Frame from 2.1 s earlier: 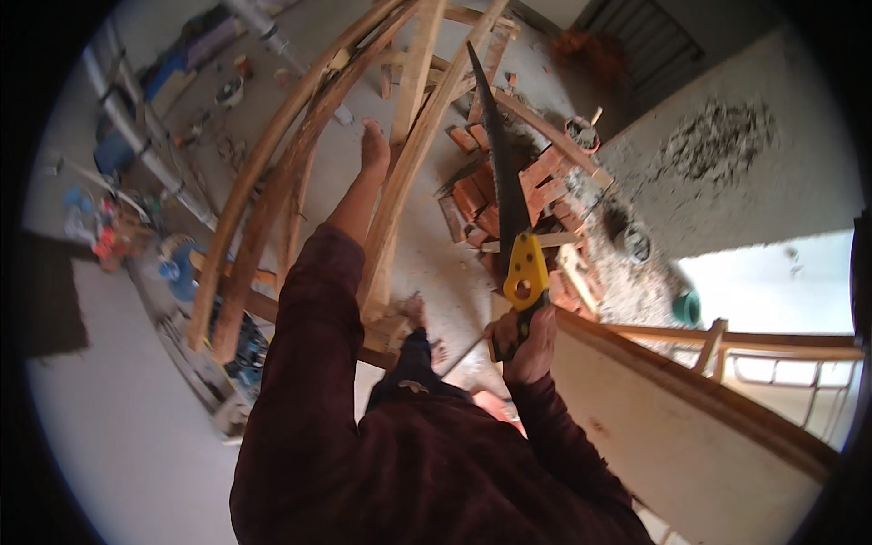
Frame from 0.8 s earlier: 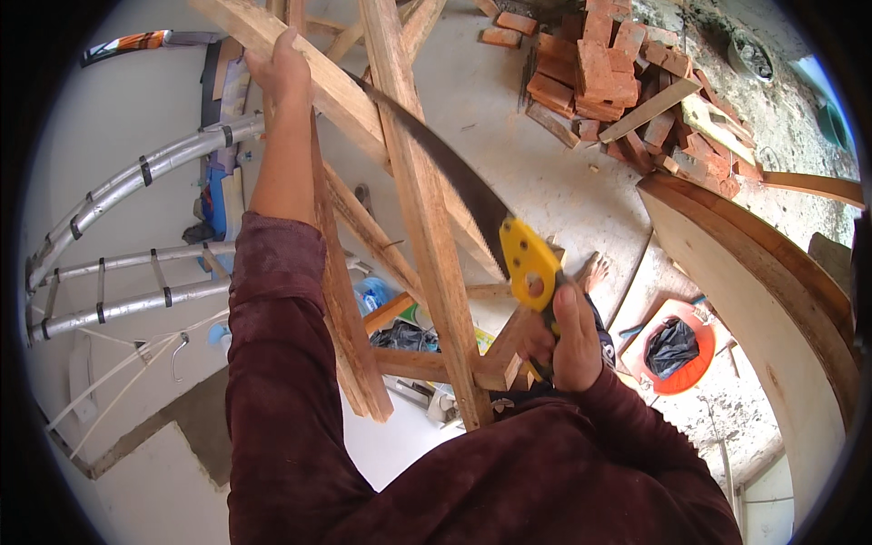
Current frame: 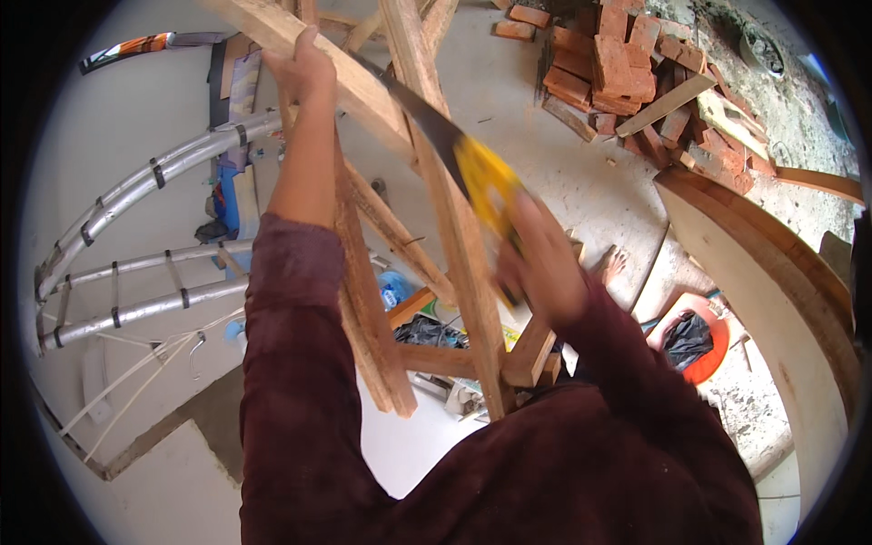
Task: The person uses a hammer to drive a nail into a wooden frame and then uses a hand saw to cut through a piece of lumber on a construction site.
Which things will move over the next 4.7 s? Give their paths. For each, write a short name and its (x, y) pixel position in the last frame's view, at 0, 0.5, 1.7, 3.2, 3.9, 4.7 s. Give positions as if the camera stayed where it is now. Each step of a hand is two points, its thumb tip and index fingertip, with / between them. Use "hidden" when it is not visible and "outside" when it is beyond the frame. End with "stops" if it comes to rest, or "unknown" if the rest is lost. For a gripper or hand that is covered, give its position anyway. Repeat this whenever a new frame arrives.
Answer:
hand saw with yellow and black handle: (466, 157) (499, 200) (539, 234) (534, 124) (439, 73) (443, 96)
left hand: (313, 25)/(277, 35) (307, 28)/(277, 39) (300, 23)/(271, 27) (310, 20)/(286, 37) (337, 8)/(305, 27) (315, 19)/(286, 41)
right hand: (523, 201)/(496, 212) (557, 256)/(525, 254) (619, 288)/(576, 288) (632, 191)/(576, 207) (488, 107)/(474, 126) (502, 119)/(483, 146)

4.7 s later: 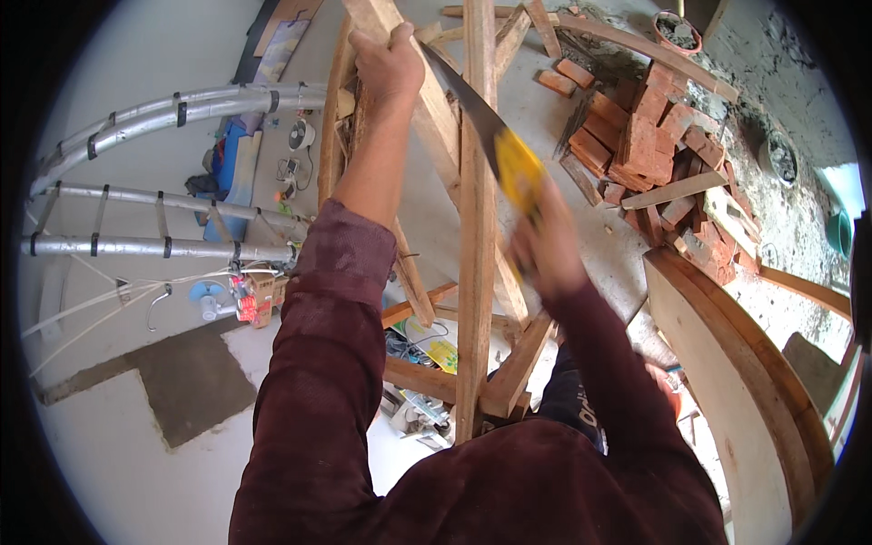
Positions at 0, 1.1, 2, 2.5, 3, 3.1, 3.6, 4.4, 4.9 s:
hand saw with yellow and black handle: (501, 144) (506, 127) (500, 120) (500, 161) (526, 203) (561, 249) (545, 244) (514, 167) (528, 193)
left hand: (408, 25)/(368, 33) (422, 22)/(385, 21) (416, 21)/(379, 18) (396, 25)/(353, 30) (389, 27)/(353, 29) (391, 21)/(357, 22) (396, 25)/(350, 36) (402, 34)/(364, 45) (393, 35)/(364, 38)
right hand: (547, 183)/(521, 199) (548, 154)/(522, 172) (536, 143)/(514, 158) (548, 197)/(519, 213) (585, 244)/(550, 259) (633, 312)/(590, 304) (613, 299)/(570, 294) (565, 207)/(539, 220) (586, 227)/(551, 244)

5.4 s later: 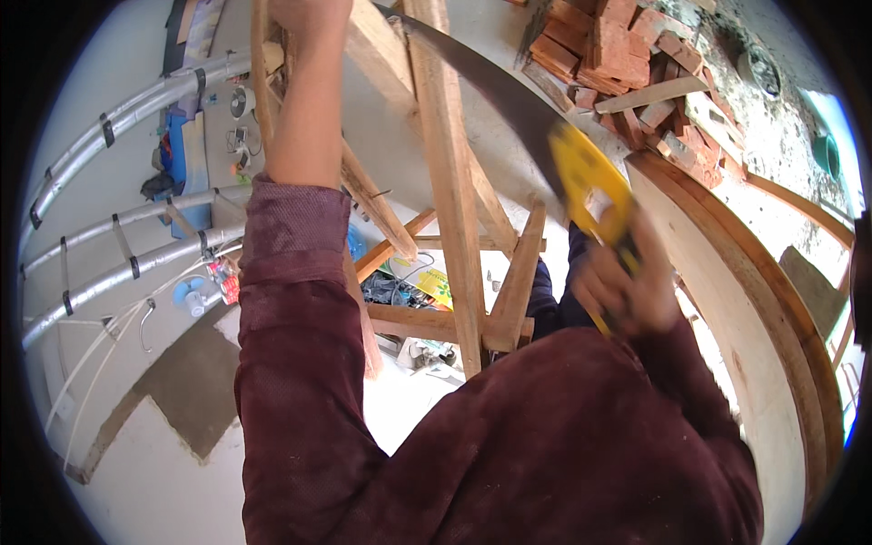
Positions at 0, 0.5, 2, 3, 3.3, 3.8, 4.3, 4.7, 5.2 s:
hand saw with yellow and black handle: (552, 143) (562, 151) (572, 135) (438, 4) (573, 97) (610, 127) (585, 122) (536, 111) (562, 149)
right hand: (633, 202)/(584, 195) (661, 214)/(604, 206) (658, 188)/(619, 197) outside/(453, 23) (655, 124)/(615, 152) (700, 166)/(648, 161) (692, 176)/(651, 187) (622, 150)/(575, 169) (651, 194)/(596, 202)

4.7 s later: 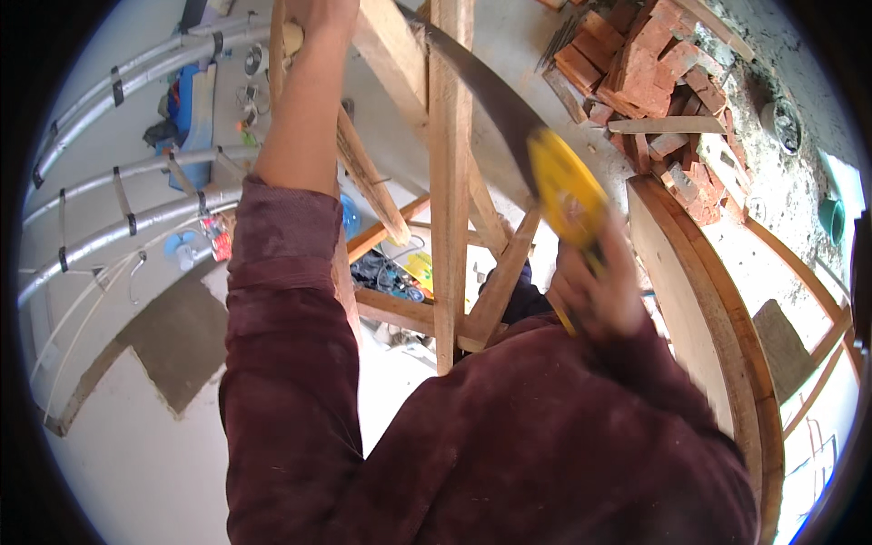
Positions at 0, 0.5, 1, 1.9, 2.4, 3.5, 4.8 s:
hand saw with yellow and black handle: (534, 150) (552, 194) (563, 205) (481, 72) (509, 119) (553, 185) (484, 42)
right hand: (610, 203)/(561, 213) (628, 252)/(574, 250) (610, 255)/(574, 243) (529, 98)/(495, 119) (562, 157)/(521, 167) (625, 265)/(580, 250) (514, 63)/(492, 75)

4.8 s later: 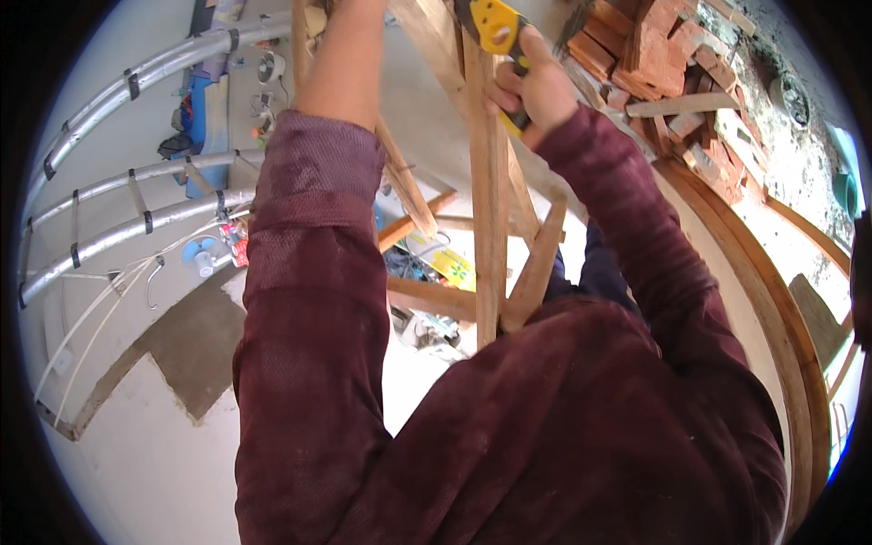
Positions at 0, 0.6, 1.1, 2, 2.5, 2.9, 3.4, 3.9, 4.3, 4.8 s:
hand saw with yellow and black handle: (488, 20) (465, 25) (473, 5) outside outside (527, 27) (510, 26) (500, 11) (648, 72) outside
right hand: (519, 37)/(501, 50) (506, 37)/(475, 57) (524, 15)/(495, 44) outside/(511, 12) outside/(504, 12) (620, 48)/(583, 56) (576, 29)/(548, 49) (587, 19)/(553, 36) (761, 104)/(705, 98) outside/(496, 2)

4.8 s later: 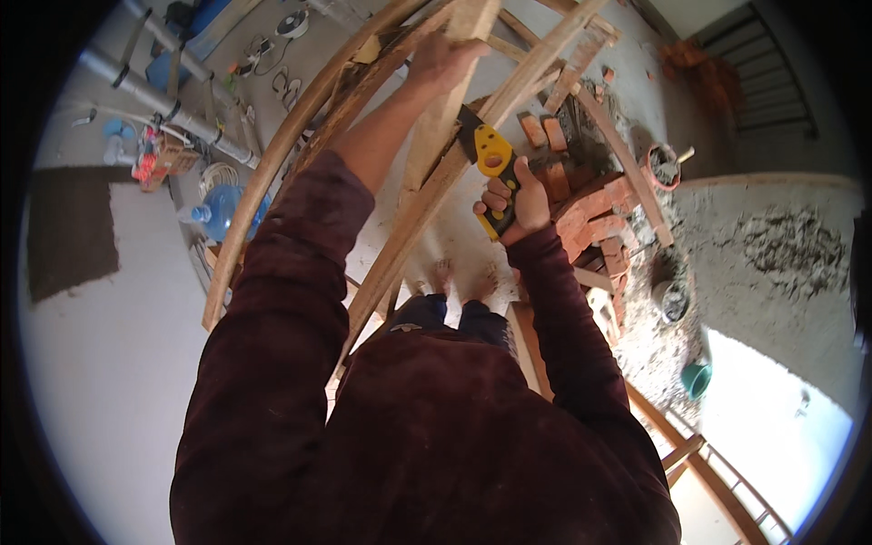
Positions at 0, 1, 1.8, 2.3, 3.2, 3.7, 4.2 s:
hand saw with yellow and black handle: (486, 147) (482, 153) (464, 148) (466, 146) (452, 213) (454, 224) (460, 250)
left hand: (489, 53)/(464, 57) (488, 47)/(465, 62) (473, 44)/(461, 50) (465, 35)/(452, 42) (459, 33)/(440, 37) (471, 37)/(448, 35) (465, 41)/(450, 44)
right hand: (524, 155)/(498, 160) (515, 170)/(488, 177) (491, 168)/(461, 171) (487, 162)/(458, 165) (471, 260)/(439, 260) (479, 270)/(444, 272) (493, 305)/(456, 301)

